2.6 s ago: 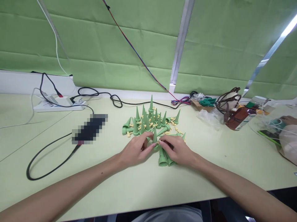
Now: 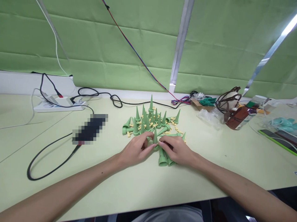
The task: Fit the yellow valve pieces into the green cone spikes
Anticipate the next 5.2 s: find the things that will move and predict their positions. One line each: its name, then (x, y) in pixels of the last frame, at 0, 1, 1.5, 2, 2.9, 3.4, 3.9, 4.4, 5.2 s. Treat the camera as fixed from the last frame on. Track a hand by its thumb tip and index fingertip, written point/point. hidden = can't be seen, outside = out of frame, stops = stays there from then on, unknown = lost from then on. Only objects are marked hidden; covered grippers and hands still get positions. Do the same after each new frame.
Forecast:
left hand: (154, 145)/(153, 140) (154, 147)/(155, 142) (154, 147)/(156, 145) (155, 147)/(156, 145) (155, 144)/(151, 147) (156, 143)/(148, 152) (152, 140)/(153, 151) (148, 136)/(155, 149) (148, 138)/(152, 149)

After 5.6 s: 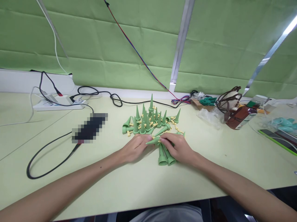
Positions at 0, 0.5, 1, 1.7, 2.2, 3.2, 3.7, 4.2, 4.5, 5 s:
green cone spike: (155, 141) (155, 144) (156, 145) (156, 145) (157, 144) (157, 143) (157, 142) (157, 140) (158, 142) (158, 149)
left hand: (151, 138)/(148, 149) (156, 142)/(150, 150) (157, 145)/(149, 150) (157, 147)/(148, 150) (158, 147)/(150, 150) (157, 147)/(149, 149) (157, 148)/(152, 147) (156, 148)/(156, 145) (154, 147)/(158, 144) (151, 147)/(158, 146)
right hand: (162, 140)/(160, 144) (162, 139)/(162, 144) (162, 139)/(162, 144) (162, 138)/(163, 144) (162, 139)/(163, 145) (164, 138)/(163, 143) (164, 138)/(164, 144) (165, 139)/(165, 146) (164, 140)/(163, 146) (162, 142)/(165, 149)

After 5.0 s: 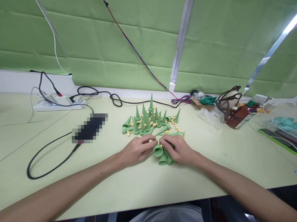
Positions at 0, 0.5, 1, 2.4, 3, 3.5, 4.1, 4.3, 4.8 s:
green cone spike: (158, 149) (157, 149) (157, 148) (156, 145) stops
left hand: (151, 147)/(158, 146) (151, 145)/(157, 144) (151, 145)/(158, 142) (155, 142)/(152, 148) stops

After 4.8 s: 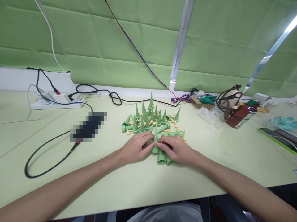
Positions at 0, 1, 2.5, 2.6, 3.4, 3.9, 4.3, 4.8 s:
left hand: (155, 143)/(151, 147) (154, 143)/(151, 147) (154, 144)/(153, 146) (154, 144)/(155, 144) (154, 145)/(158, 142) (154, 143)/(154, 136) (153, 138)/(150, 146) (154, 139)/(146, 149)
right hand: (159, 144)/(160, 149) (158, 145)/(160, 150) (161, 142)/(161, 148) (161, 142)/(162, 148) (162, 140)/(163, 147) (164, 136)/(163, 142) (164, 135)/(163, 141) (163, 138)/(162, 144)

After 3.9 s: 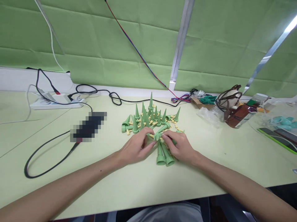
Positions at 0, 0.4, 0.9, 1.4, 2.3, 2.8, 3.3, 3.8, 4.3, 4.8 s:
green cone spike: (156, 137) (157, 137) (157, 141) (157, 144) stops
left hand: (154, 143)/(154, 136) (153, 138)/(150, 146) (154, 139)/(146, 149) (154, 139)/(145, 148) (156, 142)/(148, 146) stops

